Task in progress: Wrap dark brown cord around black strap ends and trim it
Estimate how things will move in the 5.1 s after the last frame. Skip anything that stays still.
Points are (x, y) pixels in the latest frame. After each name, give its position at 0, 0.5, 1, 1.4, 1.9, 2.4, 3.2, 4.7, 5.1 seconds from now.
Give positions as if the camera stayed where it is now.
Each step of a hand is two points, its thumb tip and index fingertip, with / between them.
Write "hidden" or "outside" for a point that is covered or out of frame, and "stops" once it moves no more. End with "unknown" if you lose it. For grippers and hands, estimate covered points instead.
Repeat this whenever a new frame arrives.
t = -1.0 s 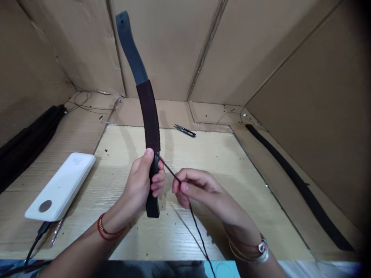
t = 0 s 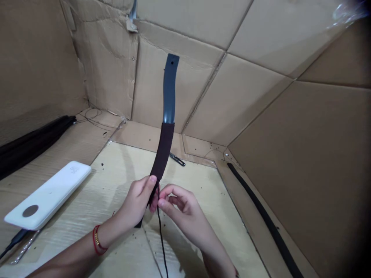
black strap with brown cord wrapping: (165, 147) (154, 149) (163, 147) (162, 145) (156, 144) (158, 145) (159, 148) (153, 156) (155, 155)
black thread snips: (177, 159) (177, 159) (175, 158) (180, 159) (163, 191) (167, 190) (164, 191) (159, 189) (159, 189)
dark brown cord: (161, 232) (148, 249) (144, 247) (146, 239) (146, 238) (147, 241) (149, 241) (150, 249) (151, 249)
left hand: (157, 173)/(158, 194) (153, 169)/(153, 188) (158, 172)/(157, 189) (159, 169)/(157, 188) (155, 166)/(151, 185) (154, 168)/(154, 188) (157, 172)/(156, 194) (152, 170)/(152, 189) (153, 172)/(152, 191)
right hand: (155, 199)/(158, 202) (153, 184)/(151, 186) (172, 160)/(174, 157) (176, 164)/(177, 160) (161, 194)/(161, 185) (164, 190)/(165, 184) (162, 193)/(162, 187) (155, 190)/(155, 197) (157, 192)/(158, 201)

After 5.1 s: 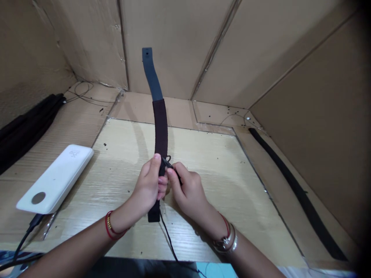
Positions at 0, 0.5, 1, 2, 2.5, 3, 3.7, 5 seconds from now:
black strap with brown cord wrapping: (161, 129) (161, 129) (164, 129) (164, 130) (167, 134) (178, 140) (171, 124) (158, 114)
black thread snips: (170, 167) (169, 166) (191, 160) outside outside outside (189, 157) (180, 179)
dark brown cord: (168, 233) (168, 233) (167, 234) outside outside outside outside outside
left hand: (161, 149)/(163, 169) (163, 149)/(163, 169) (165, 149)/(168, 169) (158, 154)/(165, 171) (162, 158)/(167, 175) (176, 165)/(174, 183) (169, 157)/(174, 176) (160, 158)/(171, 185)
right hand: (169, 171)/(171, 179) (169, 171)/(171, 179) (175, 160)/(177, 160) outside unknown

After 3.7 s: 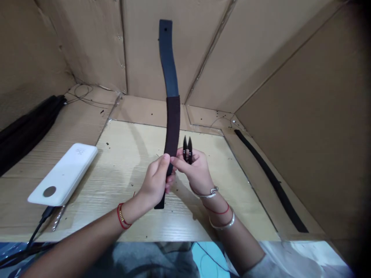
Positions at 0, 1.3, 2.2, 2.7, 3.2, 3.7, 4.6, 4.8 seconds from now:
black strap with brown cord wrapping: (173, 124) (163, 115) (167, 120) (175, 125) (176, 125) (164, 123) (174, 125) (174, 125)
black thread snips: (188, 151) (181, 167) (182, 168) (186, 168) (185, 168) (183, 169) stops
left hand: (171, 150)/(175, 168) (165, 151)/(173, 175) (168, 158)/(173, 188) (170, 159)/(174, 191) (166, 155)/(175, 190) (157, 145)/(173, 169) (161, 150)/(171, 184) (161, 151)/(171, 185)
right hand: (167, 158)/(178, 158) (176, 170)/(179, 175) (174, 168)/(183, 175) (175, 165)/(183, 174) (175, 165)/(184, 175) (174, 166)/(184, 178) (172, 169)/(182, 178) (172, 168)/(182, 179)

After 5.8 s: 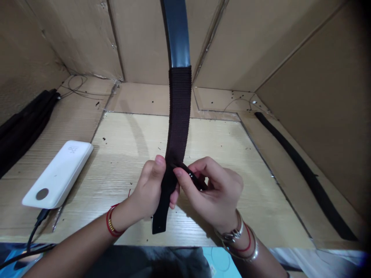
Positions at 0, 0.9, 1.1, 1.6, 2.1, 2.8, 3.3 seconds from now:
black strap with brown cord wrapping: (180, 114) (183, 119) (183, 125) (192, 135) (176, 125) outside outside
black thread snips: (190, 175) (208, 167) (210, 166) (206, 162) (196, 151) (197, 151) (198, 146)
left hand: (156, 152)/(175, 197) (159, 145)/(183, 192) (175, 150)/(186, 190) (170, 151)/(190, 199) (172, 143)/(178, 169) outside (1, 152)/outside
right hand: (174, 167)/(189, 180) (184, 161)/(179, 158) (181, 161)/(183, 163) (184, 154)/(191, 171) (179, 149)/(179, 151) (179, 146)/(183, 149) (181, 143)/(184, 145)

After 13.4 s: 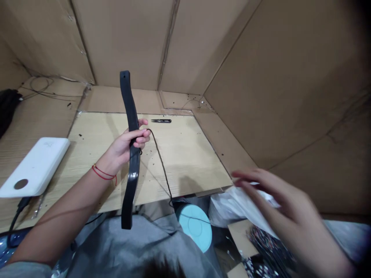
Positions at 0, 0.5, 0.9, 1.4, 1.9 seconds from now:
plain black strap: (135, 147) (129, 145) (127, 149) (139, 153) (141, 150)
dark brown cord: (163, 166) (160, 168) (168, 118) (165, 147) (166, 149)
left hand: (146, 133)/(145, 122) (135, 120)/(131, 112) (138, 121)/(143, 123) (143, 128)/(151, 126) (149, 126)/(155, 125)
right hand: (221, 183)/(214, 182) (130, 149)/(135, 151) (167, 103)/(169, 119) (165, 107)/(163, 113) (153, 117)/(151, 121)

